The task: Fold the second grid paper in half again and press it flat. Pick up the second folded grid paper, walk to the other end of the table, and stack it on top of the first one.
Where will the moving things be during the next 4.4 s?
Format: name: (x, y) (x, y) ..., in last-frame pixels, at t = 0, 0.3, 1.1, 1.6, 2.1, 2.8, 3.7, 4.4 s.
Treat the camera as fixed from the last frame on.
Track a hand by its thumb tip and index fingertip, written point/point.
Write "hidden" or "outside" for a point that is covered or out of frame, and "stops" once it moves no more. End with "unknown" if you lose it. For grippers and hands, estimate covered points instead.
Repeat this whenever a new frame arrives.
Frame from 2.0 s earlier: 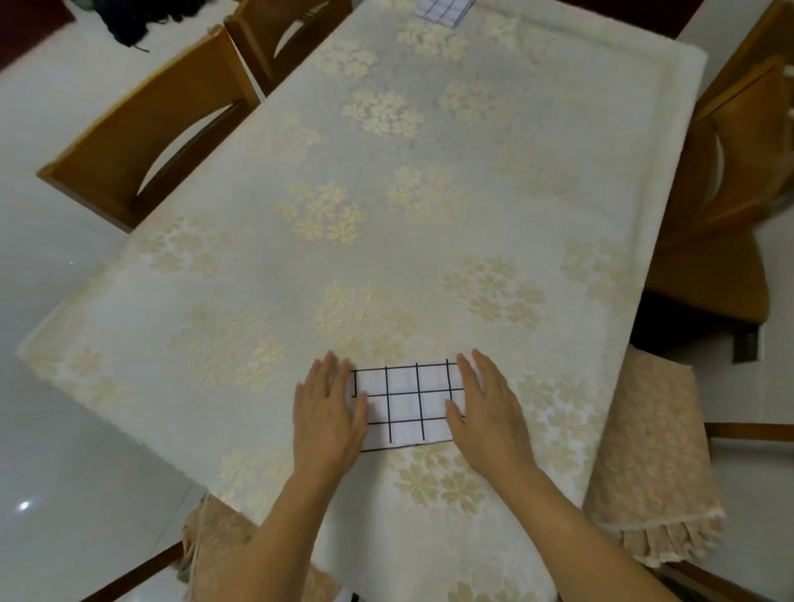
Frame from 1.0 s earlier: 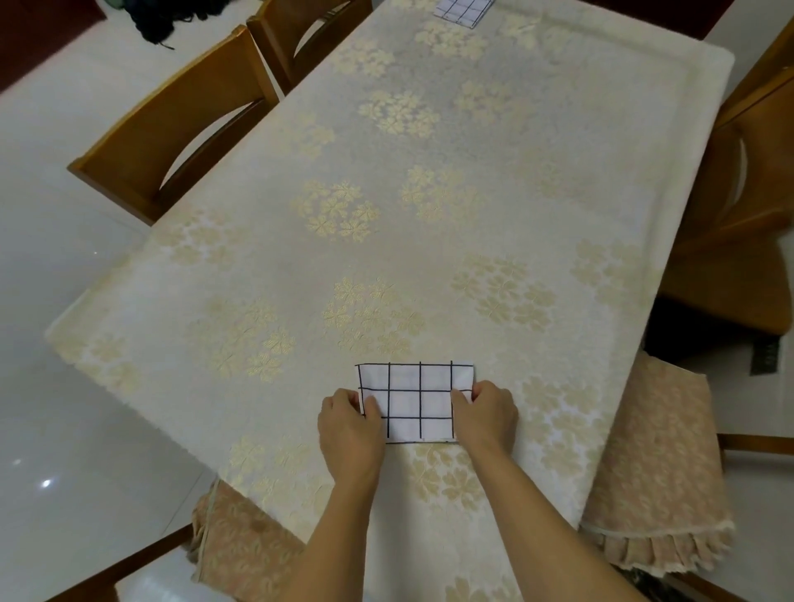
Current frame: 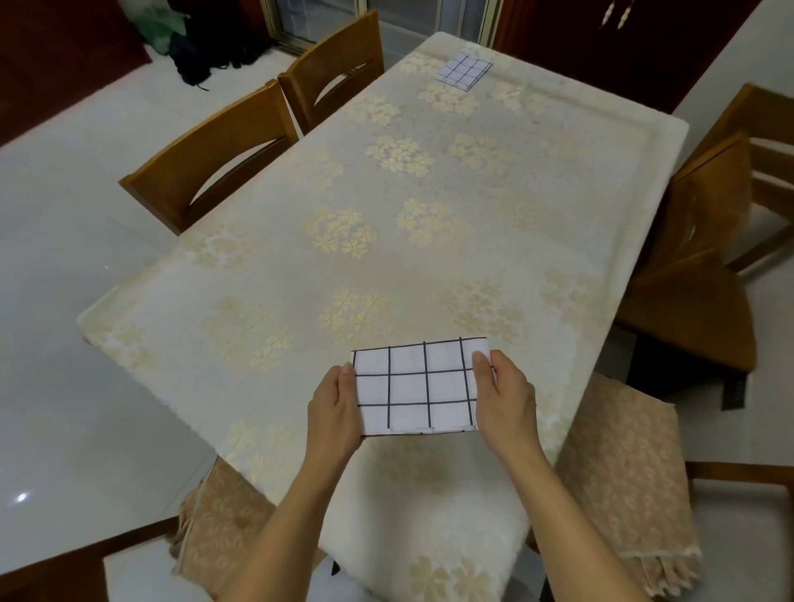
folded white grid paper: (419, 386) (443, 404) (341, 538) outside outside outside outside outside
left hand: (348, 366)/(362, 393) (369, 388)/(380, 412) (250, 580)/(280, 578) outside outside unknown
right hand: (480, 356)/(490, 390) (500, 367)/(511, 401) (382, 447)/(414, 478) (227, 581)/outside outside outside outside outside

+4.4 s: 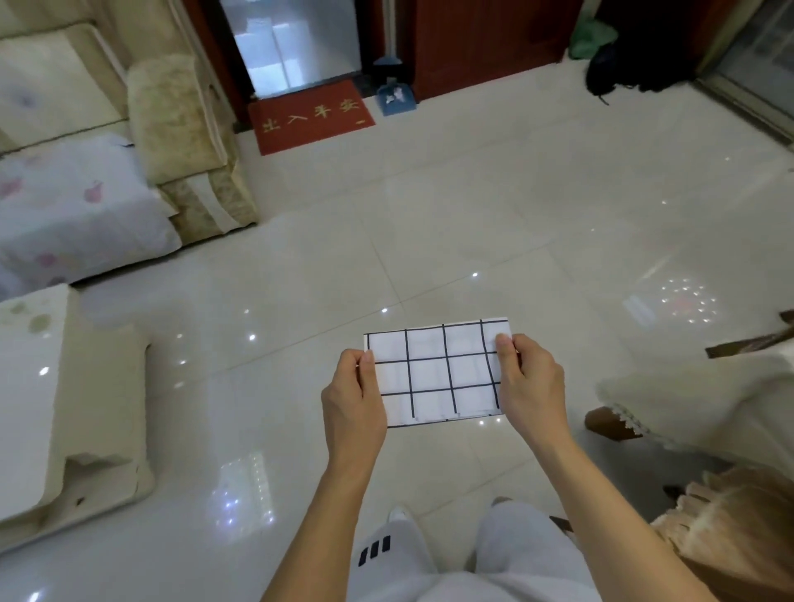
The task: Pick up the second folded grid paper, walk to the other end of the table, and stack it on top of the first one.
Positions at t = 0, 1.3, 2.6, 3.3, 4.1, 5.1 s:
folded white grid paper: (437, 371) (665, 155) outside outside outside outside
left hand: (362, 355)/(372, 377) (622, 129)/(622, 145) (790, 56)/(782, 68) outside outside outside
right hand: (506, 336)/(512, 374) (721, 153)/(719, 174) outside outside outside outside

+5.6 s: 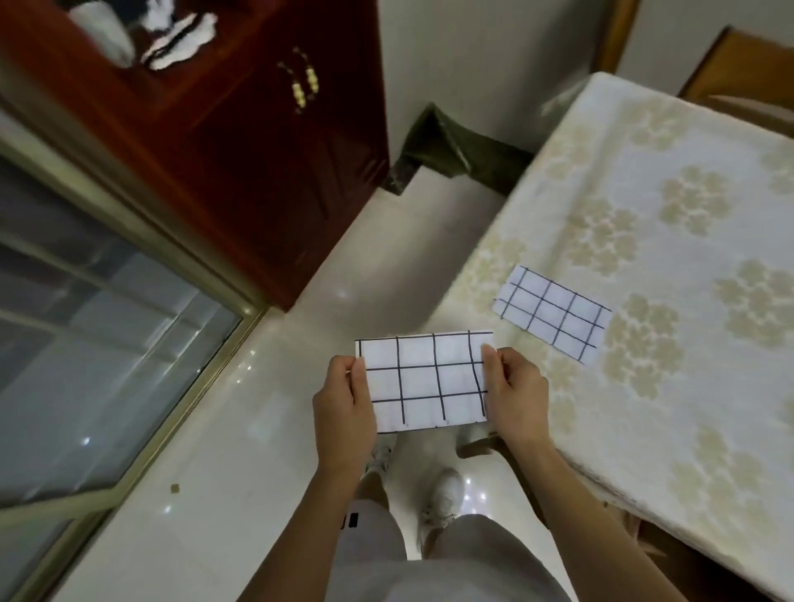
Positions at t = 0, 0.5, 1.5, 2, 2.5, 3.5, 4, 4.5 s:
folded white grid paper: (424, 381) (491, 332) (547, 316) (559, 310) (553, 317) (560, 301) (556, 305) (555, 308)
left hand: (357, 361)/(365, 373) (444, 291)/(441, 308) (509, 283)/(506, 288) (518, 297)/(514, 294) (508, 364)/(508, 326) (540, 297)/(539, 265) (523, 329)/(520, 298) (516, 337)/(510, 302)
right hand: (491, 348)/(499, 388) (562, 339)/(548, 374) (601, 325)/(596, 340) (609, 336)/(612, 337) (532, 371)/(562, 355) (576, 309)/(598, 299) (552, 350)/(578, 334) (550, 365)/(579, 347)

